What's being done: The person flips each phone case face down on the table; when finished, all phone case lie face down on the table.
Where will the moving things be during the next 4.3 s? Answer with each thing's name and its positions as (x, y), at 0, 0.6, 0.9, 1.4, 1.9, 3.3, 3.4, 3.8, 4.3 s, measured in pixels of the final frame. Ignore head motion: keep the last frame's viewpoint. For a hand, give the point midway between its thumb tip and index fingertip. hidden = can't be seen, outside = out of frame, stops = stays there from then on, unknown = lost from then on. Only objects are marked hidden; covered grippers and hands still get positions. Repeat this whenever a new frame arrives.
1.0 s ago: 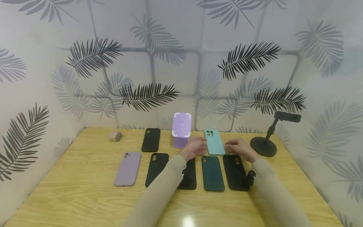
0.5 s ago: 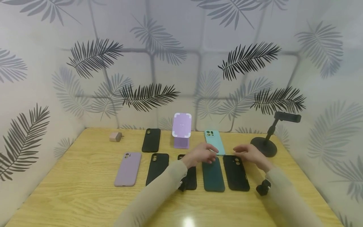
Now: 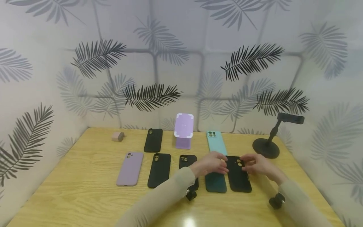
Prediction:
left hand: (224, 159) (228, 160) (226, 159) (229, 160) (230, 159) (233, 161) (233, 162) (231, 162) (230, 162)
right hand: (237, 160) (239, 166) (239, 166) (238, 166) (236, 160) (238, 156) (239, 156) (241, 157) (244, 164)

